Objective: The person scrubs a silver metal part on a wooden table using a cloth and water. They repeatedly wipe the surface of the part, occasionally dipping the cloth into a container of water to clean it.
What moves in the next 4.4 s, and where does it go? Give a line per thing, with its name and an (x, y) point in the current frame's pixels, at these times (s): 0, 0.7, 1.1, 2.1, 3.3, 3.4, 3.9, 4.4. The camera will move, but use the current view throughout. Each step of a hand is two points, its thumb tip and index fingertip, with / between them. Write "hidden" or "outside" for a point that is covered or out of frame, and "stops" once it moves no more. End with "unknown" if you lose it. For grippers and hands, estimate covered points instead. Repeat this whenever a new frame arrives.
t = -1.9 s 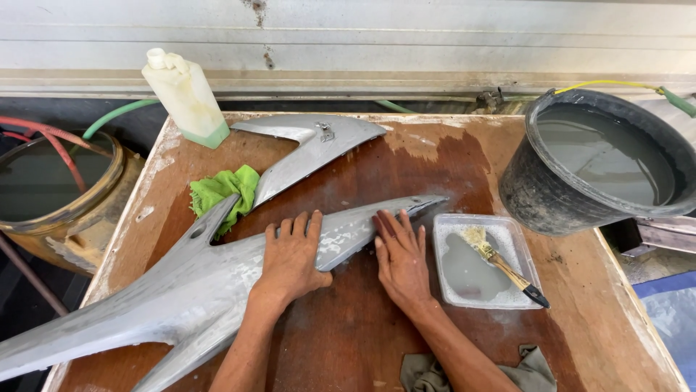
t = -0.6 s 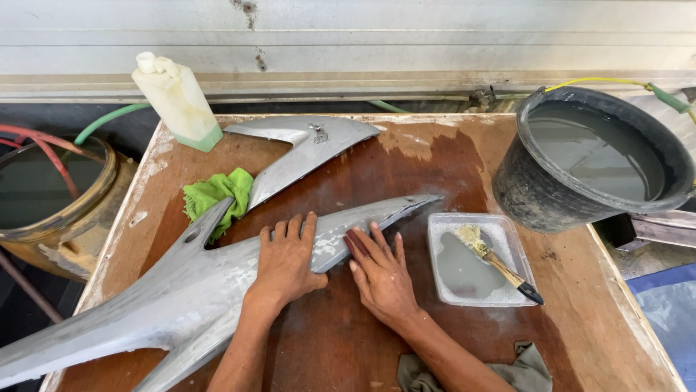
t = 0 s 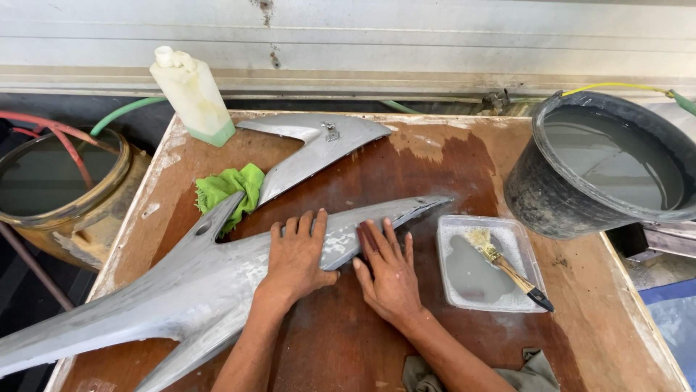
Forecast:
small dark red sanding pad: (367, 236) (377, 227) (368, 231) (366, 229) (358, 227) (363, 224) (385, 217) (360, 228)
left hand: (330, 276)/(321, 211) (322, 267)/(300, 220) (319, 279)/(312, 233) (324, 280)/(324, 226) stops
right hand: (355, 261)/(358, 232) (368, 248)/(371, 219) (357, 257)/(361, 226) (356, 257)/(360, 225) (354, 252)/(350, 218) (356, 249)/(358, 217) (373, 236)/(378, 210) (353, 255)/(357, 220)

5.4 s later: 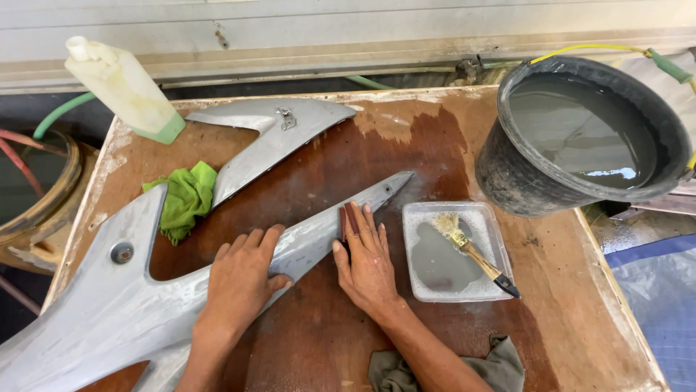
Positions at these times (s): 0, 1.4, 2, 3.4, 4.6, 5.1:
small dark red sanding pad: (347, 220) (348, 217) (332, 229) (344, 222) (318, 238) (342, 222)
right hand: (336, 245)/(346, 212) (334, 242)/(349, 207) (318, 258)/(332, 217) (327, 250)/(344, 214) (311, 269)/(316, 229) (328, 247)/(341, 211)

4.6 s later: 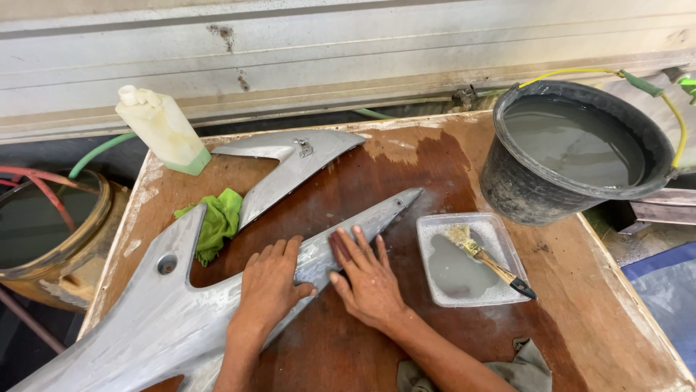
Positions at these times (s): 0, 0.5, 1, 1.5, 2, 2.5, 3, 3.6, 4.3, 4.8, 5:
small dark red sanding pad: (338, 246) (359, 231) (374, 222) (375, 221) (353, 233) (356, 230) (353, 233) (342, 242) (370, 224) (363, 228) (348, 240)
right hand: (333, 274)/(336, 238) (348, 254)/(358, 222) (361, 243)/(375, 215) (362, 242)/(375, 216) (346, 255)/(351, 223) (347, 252)/(356, 222) (344, 257)/(351, 224) (334, 270)/(338, 234) (357, 245)/(370, 216) (352, 251)/(361, 219) (340, 265)/(346, 232)

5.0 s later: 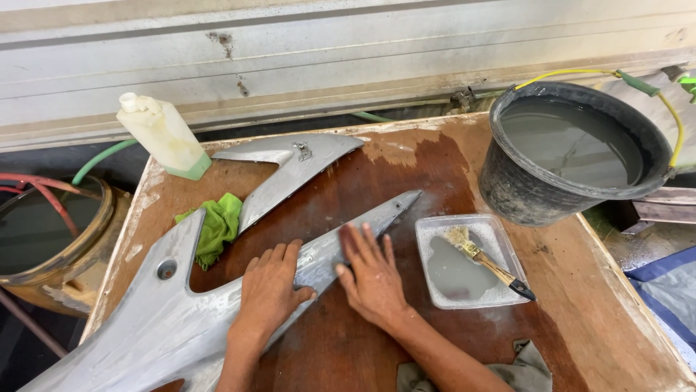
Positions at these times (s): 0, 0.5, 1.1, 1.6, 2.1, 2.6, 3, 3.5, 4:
small dark red sanding pad: (347, 241) (356, 242) (353, 248) (361, 244) (356, 247) stops
right hand: (339, 266)/(345, 232) (347, 268)/(353, 234) (351, 273)/(350, 239) (358, 269)/(359, 233) (354, 274)/(352, 238) (353, 274)/(350, 238) (352, 274)/(350, 238) (355, 272)/(351, 238) (355, 268)/(350, 237)

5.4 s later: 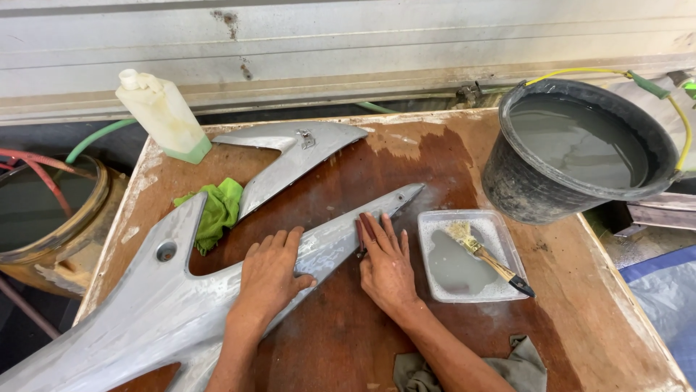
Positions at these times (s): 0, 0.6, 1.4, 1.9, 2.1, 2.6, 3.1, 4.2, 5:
small dark red sanding pad: (363, 230) (343, 239) (347, 233) (357, 227) (344, 234) (366, 222) (358, 226) (333, 244) (348, 233)
right hand: (373, 259)/(360, 220) (337, 270)/(337, 233) (342, 257)/(344, 224) (348, 251)/(354, 221) (340, 260)/(340, 226) (356, 241)/(364, 212) (348, 249)/(356, 219) (329, 273)/(328, 237) (341, 258)/(344, 226)

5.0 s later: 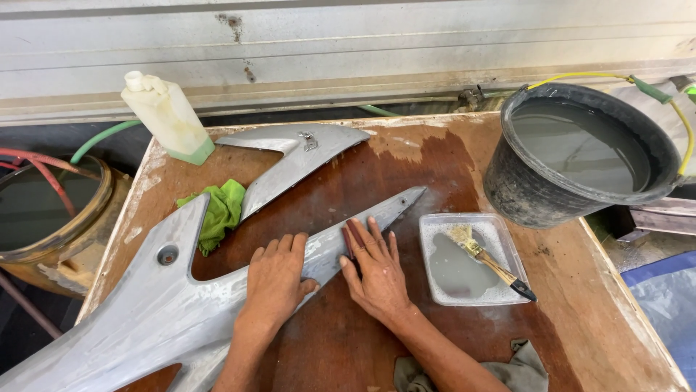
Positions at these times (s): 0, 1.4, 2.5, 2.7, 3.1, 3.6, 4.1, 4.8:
large silver fairing panel: (193, 310) (190, 308) (192, 308) (194, 308) (195, 309) (197, 306) (217, 305) (217, 305)
small dark red sanding pad: (350, 236) (354, 234) (357, 237) (362, 235) (366, 232) (360, 228) (428, 208) hidden
left hand: (311, 287)/(302, 241) (311, 286)/(300, 236) (310, 283)/(299, 233) (311, 284)/(299, 233) (309, 284)/(298, 230) (311, 272)/(295, 224) (358, 264)/(344, 220) (450, 277)/(435, 271)
right hand: (344, 261)/(346, 229) (344, 258)/(350, 225) (348, 264)/(353, 232) (353, 260)/(361, 226) (357, 255)/(361, 225) (352, 253)/(356, 220) (423, 231)/(422, 200) (457, 276)/(451, 262)

